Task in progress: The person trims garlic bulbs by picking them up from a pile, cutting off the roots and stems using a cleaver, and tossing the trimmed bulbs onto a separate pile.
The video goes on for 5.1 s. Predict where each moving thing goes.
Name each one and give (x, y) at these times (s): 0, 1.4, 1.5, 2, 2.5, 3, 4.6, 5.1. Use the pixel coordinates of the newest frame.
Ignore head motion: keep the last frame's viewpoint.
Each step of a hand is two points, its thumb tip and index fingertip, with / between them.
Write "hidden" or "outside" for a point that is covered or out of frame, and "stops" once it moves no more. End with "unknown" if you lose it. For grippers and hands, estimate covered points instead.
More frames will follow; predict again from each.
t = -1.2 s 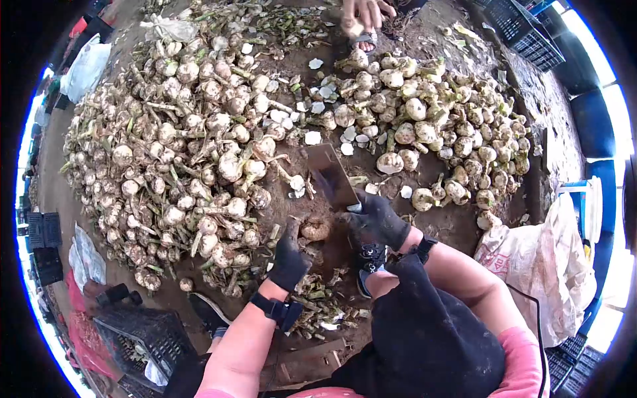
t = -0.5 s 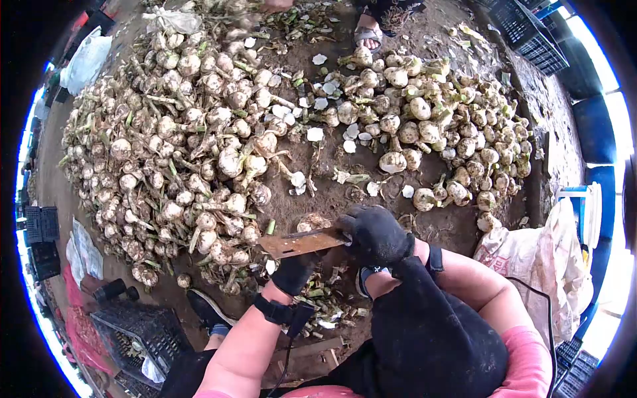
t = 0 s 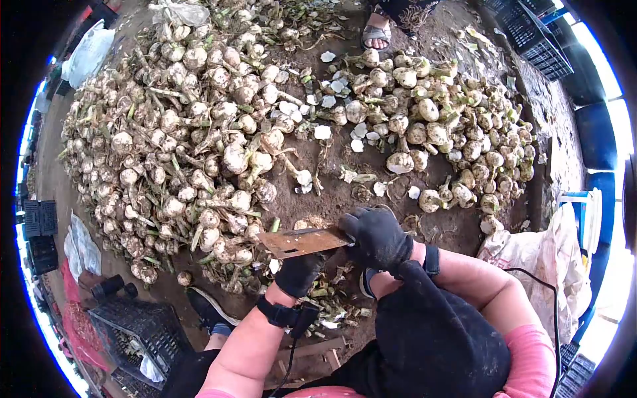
rusty cleaver: (304, 242) (409, 166) (471, 139) (394, 153) (348, 192) (317, 240) (366, 189) (481, 131)
large garlic bulb: (272, 140) (272, 140) (272, 140) (320, 168) (321, 230) (322, 218) (327, 246) hidden
left hand: (329, 242)/(331, 233) (320, 230)/(317, 209) (293, 203)/(290, 193) (313, 209)/(316, 197) (330, 233)/(332, 212) (330, 241)/(336, 229) (329, 256)/(333, 232) (282, 215)/(269, 188)
right hand: (347, 246)/(343, 224) (411, 201)/(407, 192) (474, 171)/(474, 161) (389, 193)/(386, 179) (370, 220)/(367, 204) (367, 235)/(362, 223) (389, 220)/(385, 208) (481, 155)/(482, 147)

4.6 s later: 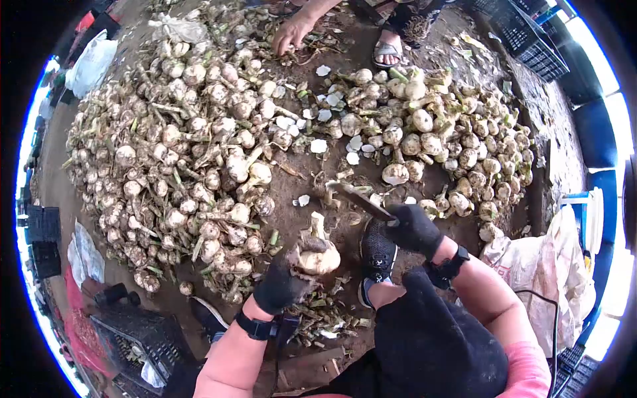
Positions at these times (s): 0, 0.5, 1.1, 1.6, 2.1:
rusty cleaver: (360, 201) (473, 138) (341, 176) (309, 252) (371, 191)
dirty garlic bulb: (265, 206) (262, 205) (325, 225) (322, 232) (328, 251)
left hand: (323, 266)/(326, 243) (279, 227)/(267, 202) (330, 238)/(321, 207) (335, 250)/(339, 237) (337, 261)/(339, 244)
right hand: (383, 231)/(379, 220) (474, 163)/(475, 155) (339, 228)/(336, 212) (357, 246)/(351, 234) (382, 223)/(376, 211)

